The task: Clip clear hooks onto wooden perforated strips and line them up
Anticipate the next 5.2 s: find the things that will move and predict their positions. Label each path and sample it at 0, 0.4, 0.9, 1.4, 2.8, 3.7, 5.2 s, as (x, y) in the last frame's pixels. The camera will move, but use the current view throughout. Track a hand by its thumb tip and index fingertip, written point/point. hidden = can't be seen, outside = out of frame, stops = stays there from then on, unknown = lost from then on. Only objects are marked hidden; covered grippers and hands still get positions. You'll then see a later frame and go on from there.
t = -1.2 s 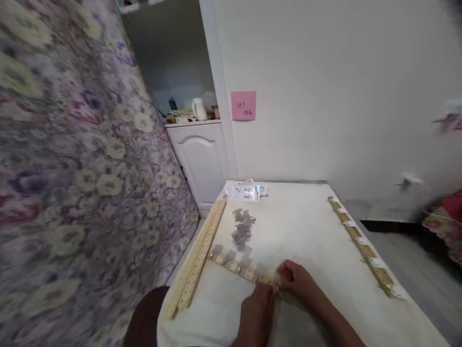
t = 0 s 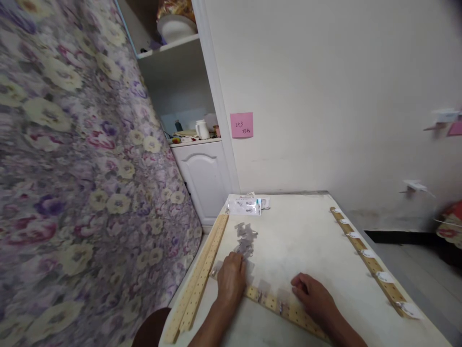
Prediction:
clear adhesive hook: (248, 267) (248, 266) (272, 265) (294, 286) (305, 312) stops
left hand: (241, 263)/(244, 262) (242, 257)/(243, 261) (263, 267)/(264, 276) (287, 291)/(286, 301) (300, 326)/(304, 333) (298, 326)/(304, 328) (299, 324)/(304, 326)
right hand: (296, 289)/(295, 290) (296, 288)/(294, 288) (287, 276)/(284, 274) (295, 275)/(296, 280) (310, 304)/(309, 306) (310, 304)/(309, 305) (311, 309)/(309, 306)

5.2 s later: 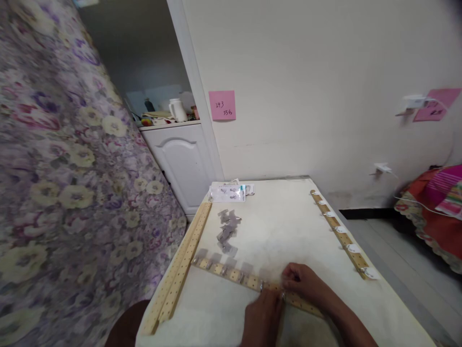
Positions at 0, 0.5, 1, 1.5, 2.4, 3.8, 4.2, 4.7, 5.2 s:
left hand: (277, 301)/(282, 302) (276, 302)/(281, 302) (273, 312)/(282, 305) (274, 315)/(284, 303) (275, 315)/(284, 300) (272, 315)/(283, 298) (274, 315)/(284, 300) (222, 250)/(226, 255) unknown
right hand: (289, 287)/(286, 284) (289, 286)/(286, 283) (288, 285)/(285, 282) (288, 285)/(285, 283) (288, 291)/(286, 284) (285, 291)/(287, 279) (286, 292)/(287, 281) (292, 270)/(293, 273) (293, 269)/(293, 273)

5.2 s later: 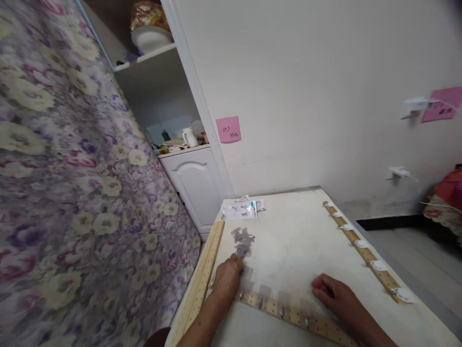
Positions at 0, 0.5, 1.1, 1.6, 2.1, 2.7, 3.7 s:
clear adhesive hook: hidden (259, 264) (317, 292) (334, 303) (334, 322) stops
right hand: (315, 290)/(316, 294) (314, 284)/(312, 287) (320, 281)/(324, 289) (333, 287)/(335, 294) (334, 313)/(332, 319) (330, 308)/(328, 312) (333, 308)/(328, 312)

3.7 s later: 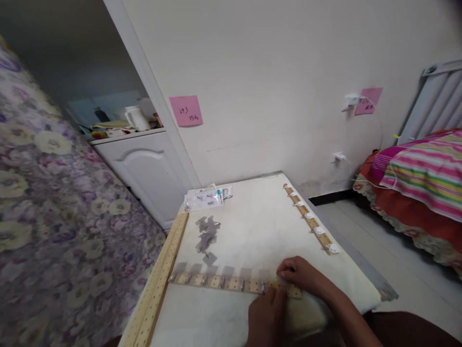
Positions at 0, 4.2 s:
right hand: (284, 276)/(280, 280) (289, 285)/(282, 272)

